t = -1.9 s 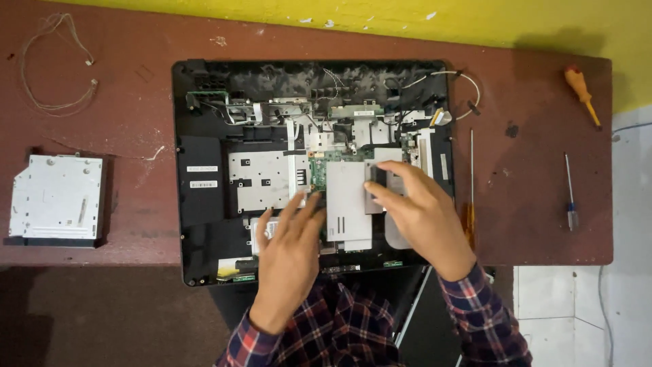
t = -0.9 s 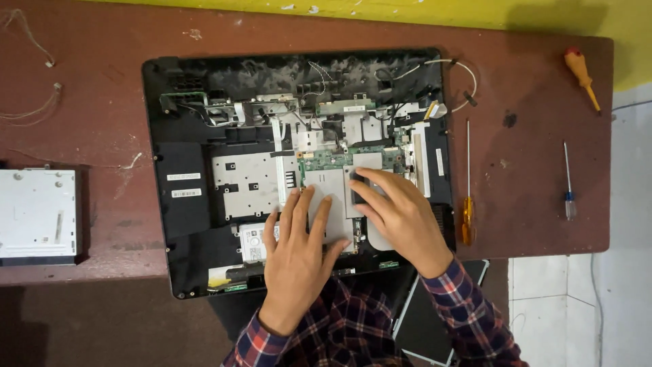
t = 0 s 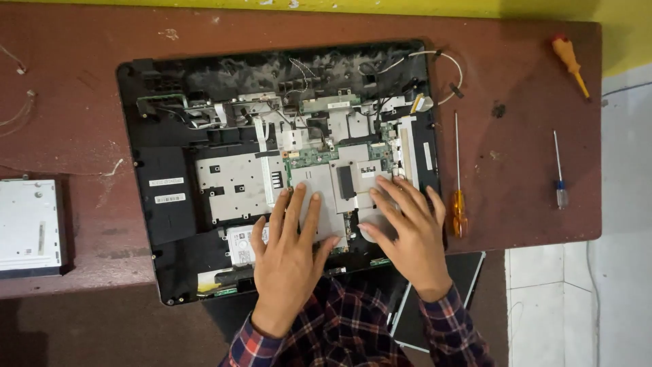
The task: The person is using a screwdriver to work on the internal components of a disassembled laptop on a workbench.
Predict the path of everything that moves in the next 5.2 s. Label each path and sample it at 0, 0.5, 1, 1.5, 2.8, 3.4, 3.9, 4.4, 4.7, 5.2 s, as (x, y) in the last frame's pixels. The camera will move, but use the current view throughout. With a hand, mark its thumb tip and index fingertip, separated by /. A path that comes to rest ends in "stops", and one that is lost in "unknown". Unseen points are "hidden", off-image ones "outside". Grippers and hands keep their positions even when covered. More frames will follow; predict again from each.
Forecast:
long screwdriver with translucent amber handle: (458, 177) (458, 177) (458, 177) (458, 177) (458, 177) (458, 177) (458, 177) (458, 177) (458, 177) (508, 179)
left hand: (340, 235)/(316, 195) (344, 236)/(319, 191) (343, 236)/(318, 191) (341, 234)/(318, 194) (342, 234)/(318, 199) (341, 233)/(318, 199) (361, 230)/(332, 188) (354, 222)/(352, 181) stops
right hand: (361, 224)/(371, 190) (361, 221)/(372, 187) (361, 220)/(371, 191) (358, 223)/(371, 185) (349, 198)/(345, 170) (349, 199)/(344, 168) (350, 207)/(346, 164) (459, 209)/(470, 191) (452, 212)/(465, 193) (512, 209)/(563, 196)

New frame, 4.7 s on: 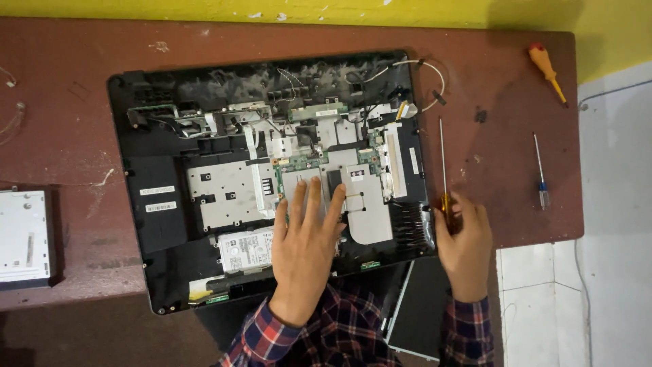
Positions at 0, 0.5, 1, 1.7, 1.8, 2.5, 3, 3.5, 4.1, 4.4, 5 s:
long screwdriver with translucent amber handle: (444, 179) (489, 181) (442, 156) (368, 140) (368, 140) (346, 163) (328, 173) (336, 169) (333, 176) (331, 169) (339, 171)
right hand: (439, 214)/(451, 195) (494, 209)/(540, 195) (459, 149)/(536, 106) (373, 139)/(410, 94) (375, 138)/(413, 94) (337, 163)/(340, 155) (336, 179)/(331, 149) (339, 172)/(345, 140) (338, 175)/(331, 146) (334, 168)/(328, 134) (326, 175)/(348, 140)

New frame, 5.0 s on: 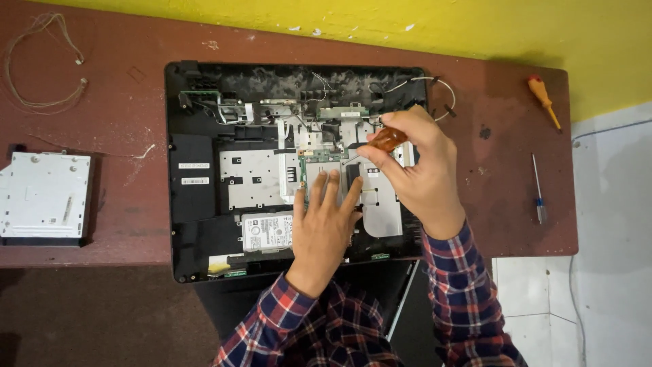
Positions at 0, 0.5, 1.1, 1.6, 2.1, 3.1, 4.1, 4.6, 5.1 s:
right hand: (359, 152)/(386, 118) (368, 141)/(365, 104) (381, 149)/(377, 119) (354, 154)/(375, 119) (382, 148)/(381, 107) (370, 145)/(370, 108) (377, 143)/(384, 113) (367, 140)/(377, 114) (368, 144)/(371, 113)

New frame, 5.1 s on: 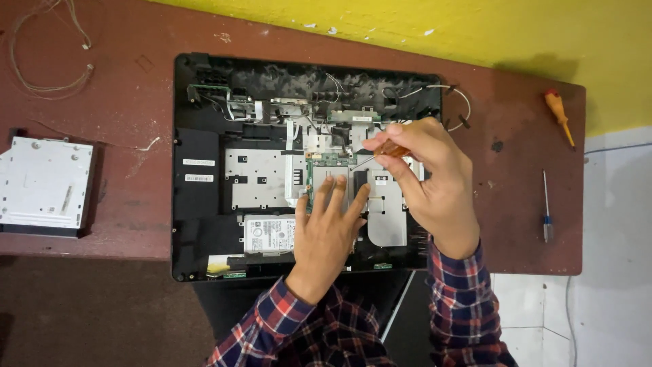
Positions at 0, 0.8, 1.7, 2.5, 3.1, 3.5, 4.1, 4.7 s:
long screwdriver with translucent amber handle: (378, 155) (377, 168) (383, 160) (396, 156) (396, 167) (398, 174) (399, 176) (393, 175)
right hand: (383, 154)/(390, 123) (392, 176)/(366, 141) (397, 156)/(393, 140) (390, 155)/(410, 123) (392, 165)/(410, 135) (399, 171)/(420, 139) (404, 172)/(425, 141) (392, 176)/(406, 139)

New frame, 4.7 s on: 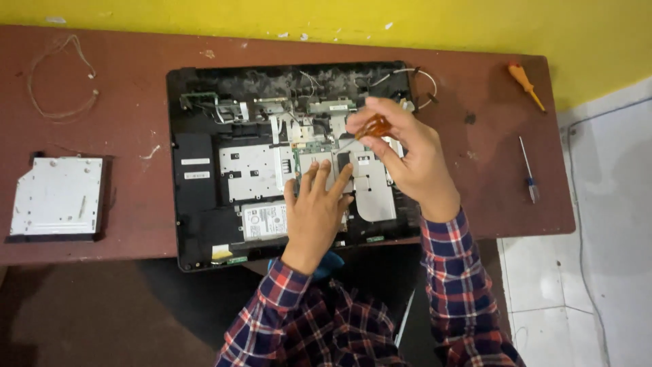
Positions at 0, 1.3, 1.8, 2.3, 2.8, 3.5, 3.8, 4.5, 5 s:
long screwdriver with translucent amber handle: (362, 135) (354, 122) (348, 116) (343, 120) (348, 118) (348, 118) (357, 114) (345, 116) (345, 112)
right hand: (362, 137)/(366, 99) (350, 125)/(359, 90) (350, 118)/(353, 79) (337, 124)/(338, 89) (337, 126)/(348, 91) (342, 121)/(343, 97) (345, 121)/(360, 76) (337, 123)/(344, 93) (353, 117)/(342, 85)

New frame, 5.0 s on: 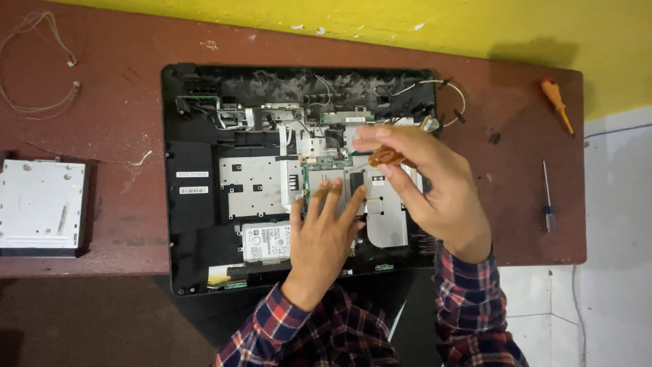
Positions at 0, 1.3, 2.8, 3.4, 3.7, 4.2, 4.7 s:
long screwdriver with translucent amber handle: (375, 161) (374, 161) (388, 165) (399, 159) (395, 161) (399, 160) (406, 153)
right hand: (382, 165)/(375, 132) (364, 158)/(379, 139) (388, 168)/(386, 144) (392, 162)/(422, 133) (404, 161)/(399, 131) (387, 164)/(426, 132) (415, 152)/(433, 119)

